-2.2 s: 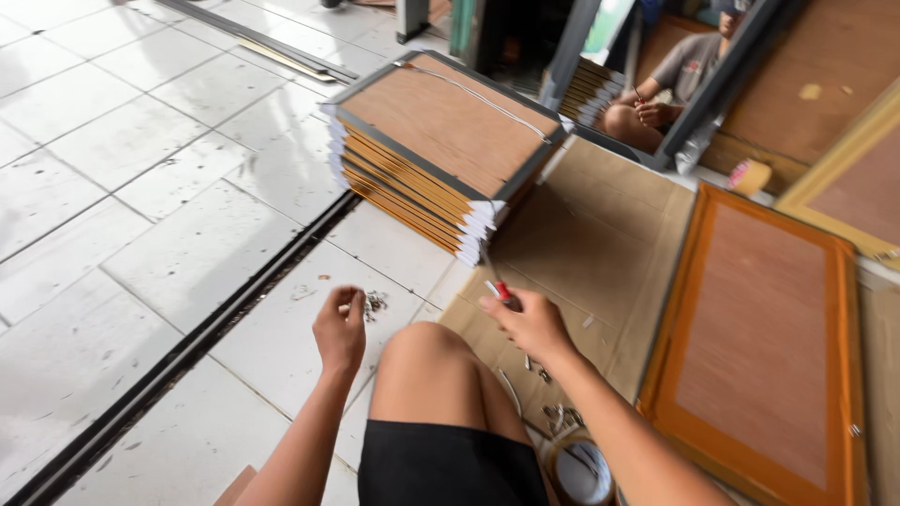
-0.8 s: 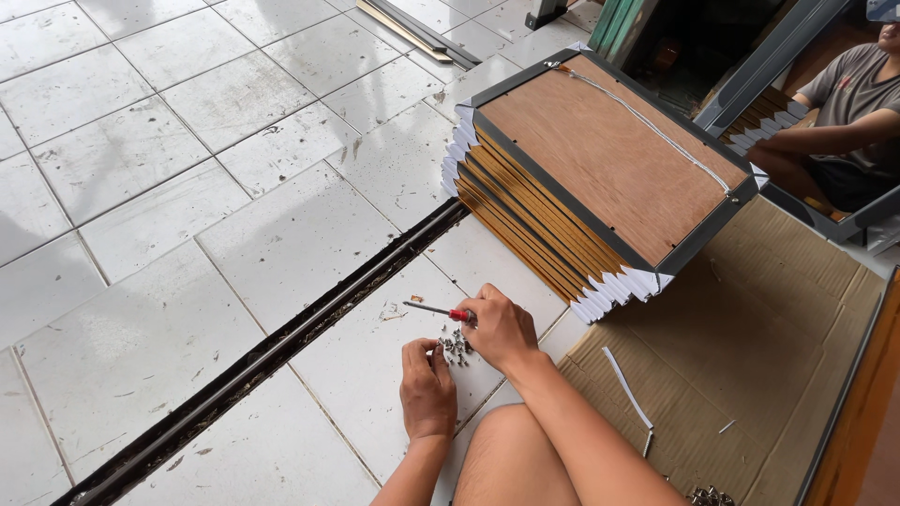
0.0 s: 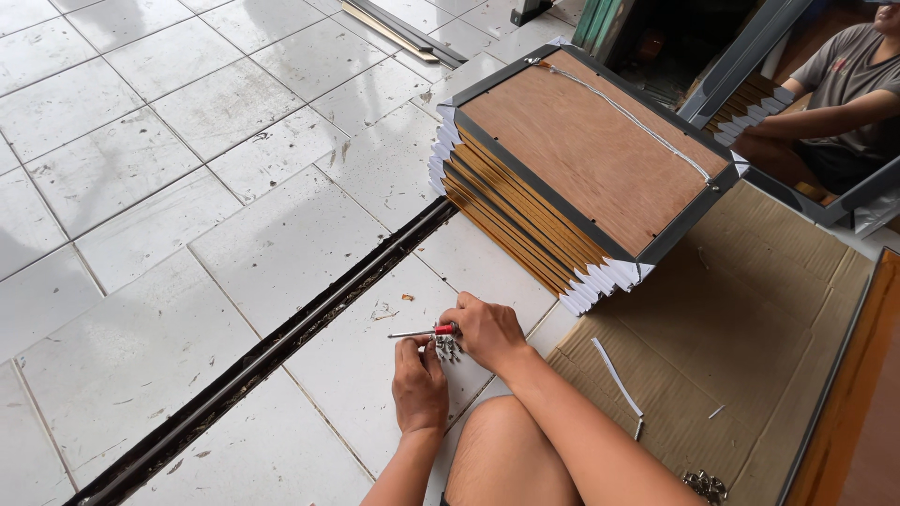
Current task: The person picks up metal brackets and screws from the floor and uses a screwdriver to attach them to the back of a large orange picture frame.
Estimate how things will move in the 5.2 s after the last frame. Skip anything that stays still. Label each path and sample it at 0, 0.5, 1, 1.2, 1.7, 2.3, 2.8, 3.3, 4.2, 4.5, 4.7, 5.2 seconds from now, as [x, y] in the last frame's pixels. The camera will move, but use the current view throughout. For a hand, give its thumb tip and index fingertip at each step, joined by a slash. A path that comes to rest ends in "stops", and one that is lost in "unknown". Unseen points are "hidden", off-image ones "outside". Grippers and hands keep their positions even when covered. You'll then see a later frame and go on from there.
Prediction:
red-collared screwdriver: [444, 329] [734, 429] outside outside outside outside outside outside outside outside outside outside
small metal bracket with screw: hidden [429, 326] [713, 415] [856, 460] [855, 482] [856, 494] [866, 499] [875, 500] [870, 503] [870, 504] [878, 484] [863, 449]
left hand: [428, 346]/[428, 346] [424, 324]/[422, 330] [877, 468]/[851, 466] [854, 464]/[845, 454] [857, 478]/[855, 483] [851, 491]/[854, 497] [862, 496]/[872, 498] [871, 504]/[886, 502] outside outside [860, 483]/[876, 486] [850, 449]/[853, 453]
right hand: [454, 331]/[444, 325] [712, 422]/[700, 419] outside outside [859, 504]/[846, 495] [857, 505]/[850, 499] outside/[855, 504] outside outside outside outside outside

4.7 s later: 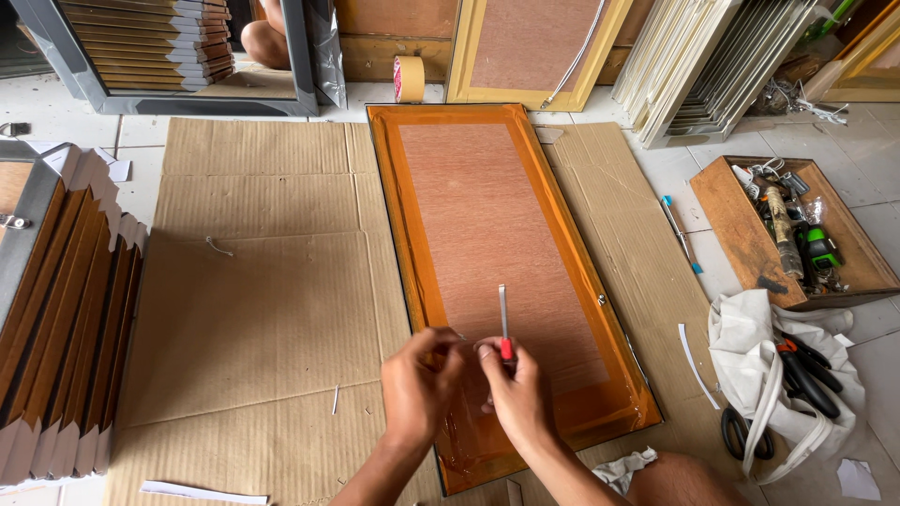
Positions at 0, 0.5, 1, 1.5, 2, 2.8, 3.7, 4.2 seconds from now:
red-collared screwdriver: [506, 349] [494, 402] [481, 346] [480, 336] [450, 325] [457, 329] [475, 355] [441, 328]
small metal bracket with screw: [463, 342] [438, 323] [427, 324] [423, 325] [420, 324] [425, 327] [446, 343] [417, 329]
left hand: [455, 352]/[462, 345] [432, 332]/[435, 335] [423, 329]/[427, 327] [416, 329]/[423, 329] [416, 327]/[425, 330] [416, 330]/[424, 331] [434, 349]/[442, 346] [410, 335]/[419, 334]
right hand: [485, 354]/[480, 349] [483, 431]/[484, 421] [501, 371]/[497, 341] [516, 357]/[498, 332] [486, 339]/[458, 323] [494, 344]/[467, 321] [527, 377]/[480, 360] [481, 335]/[451, 318]

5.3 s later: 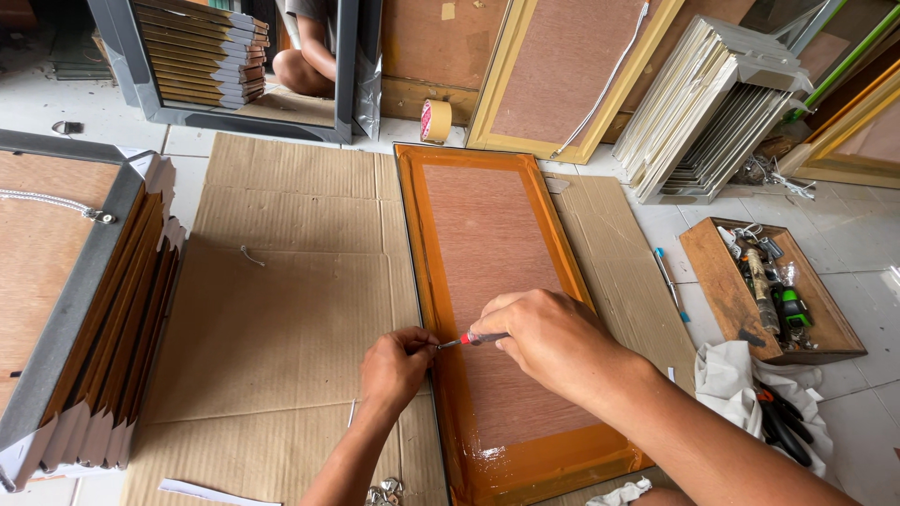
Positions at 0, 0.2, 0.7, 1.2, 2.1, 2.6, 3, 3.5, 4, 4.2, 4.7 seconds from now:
right hand: [503, 341]/[481, 341] [496, 345]/[479, 339] [467, 354]/[491, 354] [469, 358]/[508, 361] [476, 336]/[497, 328] [508, 363]/[474, 325] [492, 342]/[468, 343] [497, 317]/[469, 318] [499, 319]/[473, 322] [491, 323]/[468, 325] [490, 318]/[467, 325]

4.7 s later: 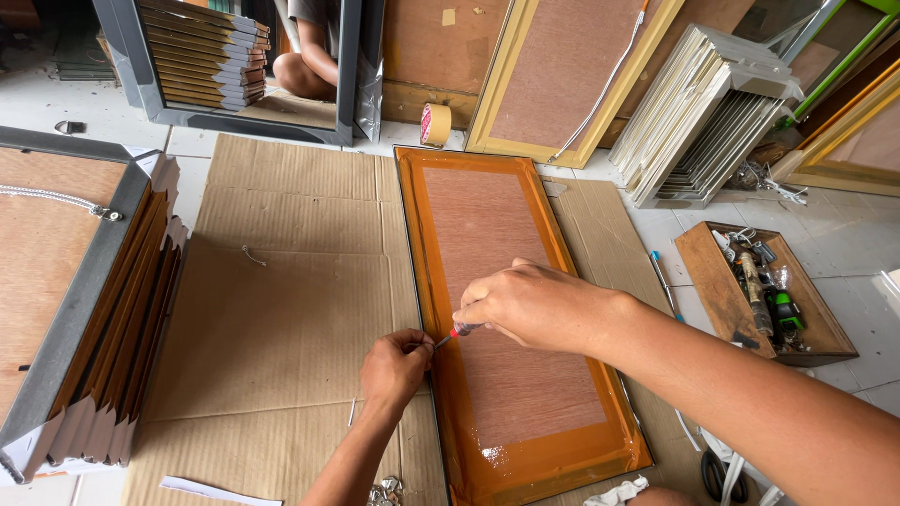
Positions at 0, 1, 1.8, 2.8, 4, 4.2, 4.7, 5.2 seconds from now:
left hand: [424, 348]/[433, 344] [423, 351]/[431, 346] [427, 351]/[431, 351] [430, 363]/[433, 365] [427, 355]/[439, 345] [429, 354]/[437, 344] [432, 357]/[432, 337] [438, 355]/[441, 344]
right hand: [489, 318]/[466, 325] [451, 313]/[471, 329] [497, 316]/[460, 324] [486, 329]/[465, 336] [472, 334]/[472, 341] [492, 330]/[458, 295] [496, 320]/[470, 324] [509, 323]/[473, 327]

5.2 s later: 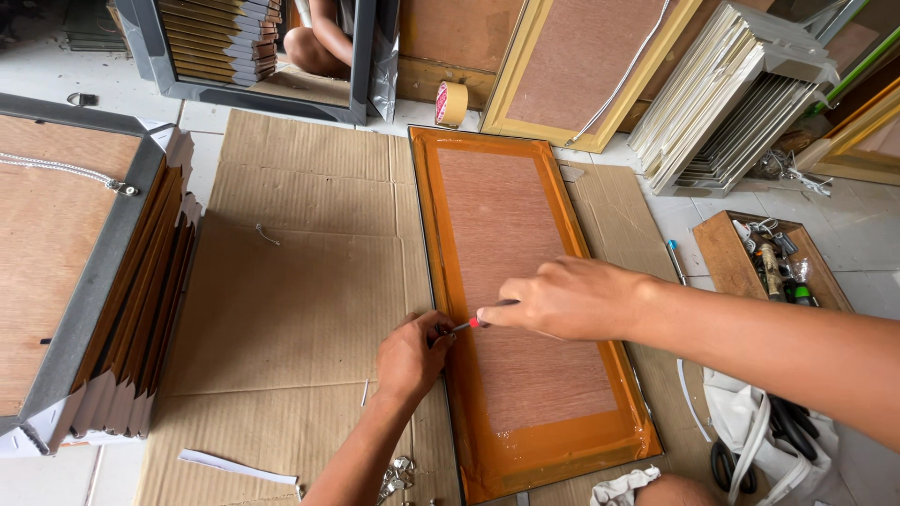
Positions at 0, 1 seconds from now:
right hand: [524, 310]/[487, 313] [494, 314]/[480, 311]

